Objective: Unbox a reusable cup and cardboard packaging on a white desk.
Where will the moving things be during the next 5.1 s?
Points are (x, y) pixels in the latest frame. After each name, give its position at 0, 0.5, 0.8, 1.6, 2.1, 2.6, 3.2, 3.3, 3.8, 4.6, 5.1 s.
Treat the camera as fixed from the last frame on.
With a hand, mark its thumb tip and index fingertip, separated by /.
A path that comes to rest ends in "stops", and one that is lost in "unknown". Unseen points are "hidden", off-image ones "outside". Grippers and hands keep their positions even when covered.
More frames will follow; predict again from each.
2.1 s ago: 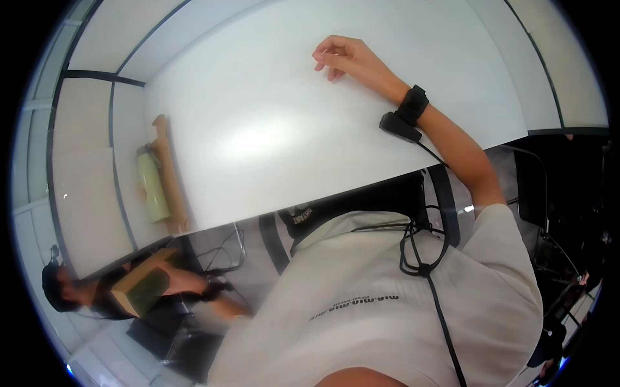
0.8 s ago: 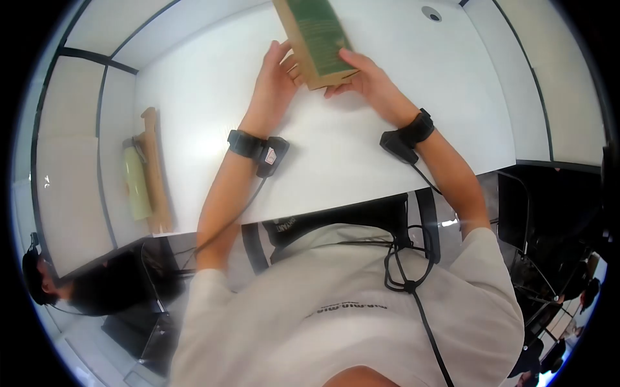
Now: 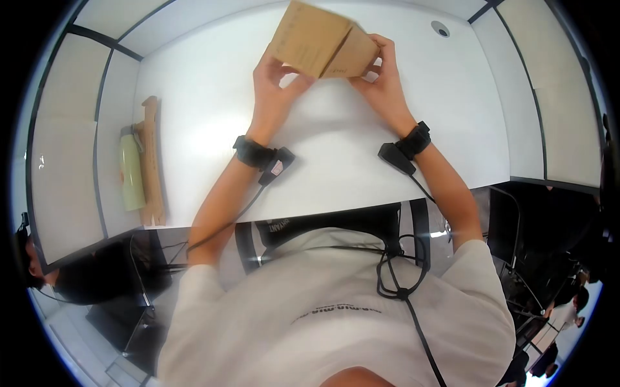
green and brown cardboard box: (323, 43) (332, 45) (334, 51) (354, 57) (377, 43) (386, 41) (348, 56) (347, 56) (337, 62) (318, 69) (324, 61)
beige reusable cup with gray lid: hidden hidden hidden hidden hidden hidden hidden hidden hidden (298, 88) (314, 69)
left hand: (317, 72)/(298, 39) (321, 75)/(290, 27) (314, 84)/(301, 31) (324, 83)/(319, 44) (331, 83)/(322, 46) (316, 73)/(307, 46) (336, 89)/(317, 31) (335, 89)/(316, 31) (330, 91)/(312, 42) (274, 38)/(292, 37) (313, 84)/(280, 19)
right hand: (348, 70)/(364, 35) (364, 68)/(376, 32) (351, 70)/(376, 26) (348, 73)/(374, 27) (362, 54)/(364, 39) (370, 52)/(378, 35) (349, 71)/(366, 24) (348, 71)/(367, 23) (349, 77)/(361, 23) (344, 82)/(344, 32) (340, 77)/(350, 22)

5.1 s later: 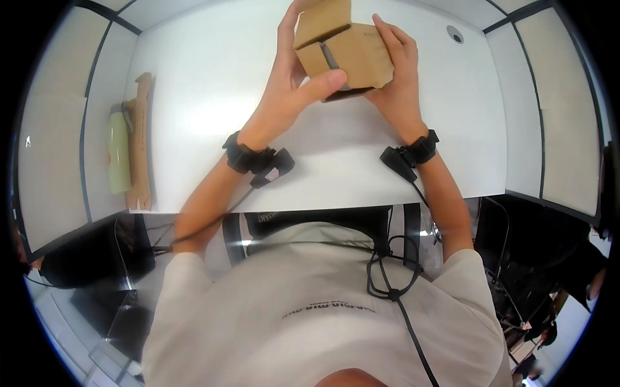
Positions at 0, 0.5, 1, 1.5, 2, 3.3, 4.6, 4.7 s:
green and brown cardboard box: (343, 52) (362, 49) (359, 50) (403, 40) (377, 49) (376, 55) stops
beige reusable cup with gray lid: (331, 60) (355, 58) (354, 71) (392, 38) hidden hidden (359, 82) (358, 82)
left hand: (335, 76)/(302, 2) (316, 41)/(337, 27) (370, 106)/(343, 31) (365, 105)/(345, 27) (355, 80)/(350, 38) (331, 87)/(356, 47) (346, 66)/(350, 57) (345, 66)/(350, 55)
right hand: (354, 71)/(375, 17) (367, 64)/(392, 29) (362, 64)/(388, 29) (358, 66)/(370, 40) (407, 34)/(369, 34) stops

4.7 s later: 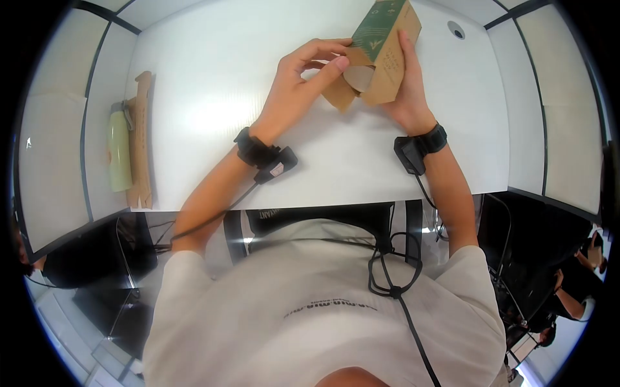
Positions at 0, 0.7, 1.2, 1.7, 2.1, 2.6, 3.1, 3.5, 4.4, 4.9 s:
green and brown cardboard box: (379, 53) (375, 50) (374, 53) (384, 54) (393, 51) (386, 50) (388, 49) (367, 68) (329, 100) (328, 100)
beige reusable cup with gray lid: (359, 77) (358, 76) (357, 76) hidden hidden hidden hidden hidden (283, 27) (277, 28)
left hand: (346, 61)/(350, 51) (353, 79)/(339, 49) (362, 96)/(346, 42) (349, 91)/(347, 48) (350, 87)/(356, 46) (346, 80)/(349, 47) (341, 80)/(344, 52) (305, 39)/(304, 23) (279, 27)/(286, 36) (273, 30)/(283, 35)
right hand: (405, 30)/(372, 30) (396, 33)/(363, 34) (403, 31)/(365, 33) (404, 33)/(373, 33) (421, 39)/(374, 30) (402, 41)/(376, 30) (390, 42)/(379, 32) (375, 62)/(357, 58) (344, 115)/(333, 80) (347, 115)/(338, 82)

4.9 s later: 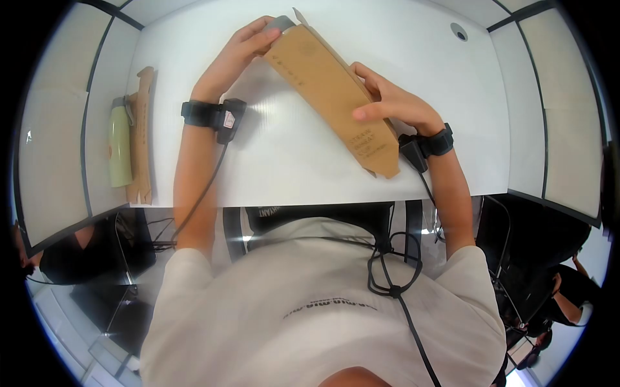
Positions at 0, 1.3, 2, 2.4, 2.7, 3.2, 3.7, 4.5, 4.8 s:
green and brown cardboard box: (331, 98) (319, 87) (346, 66) (363, 54) (360, 52) (352, 55) (355, 59) (357, 65) (356, 64)
beige reusable cup with gray lid: (281, 25) (244, 21) (232, 42) (268, 40) (282, 34) (272, 43) (316, 44) (332, 54) (345, 55)
left hand: (277, 27)/(287, 32) (222, 3)/(251, 2) (206, 10)/(251, 4) (242, 14)/(276, 13) (256, 17)/(287, 13) (263, 10)/(304, 20) (305, 26)/(309, 22) (323, 41)/(313, 29) (337, 50)/(327, 32)
right hand: (350, 113)/(341, 80) (345, 113)/(333, 61) (359, 70)/(357, 48) (372, 54)/(374, 33) (372, 53)/(374, 33) (365, 55)/(362, 39) (361, 65)/(358, 44) (353, 65)/(358, 51) (356, 65)/(359, 45)

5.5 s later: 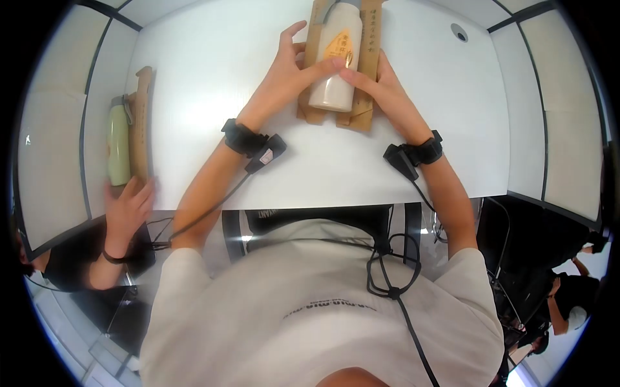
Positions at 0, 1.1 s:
beige reusable cup with gray lid: (336, 56) (322, 44)
left hand: (340, 58)/(304, 23) (311, 36)/(307, 30)
right hand: (343, 69)/(356, 43) (377, 46)/(350, 44)

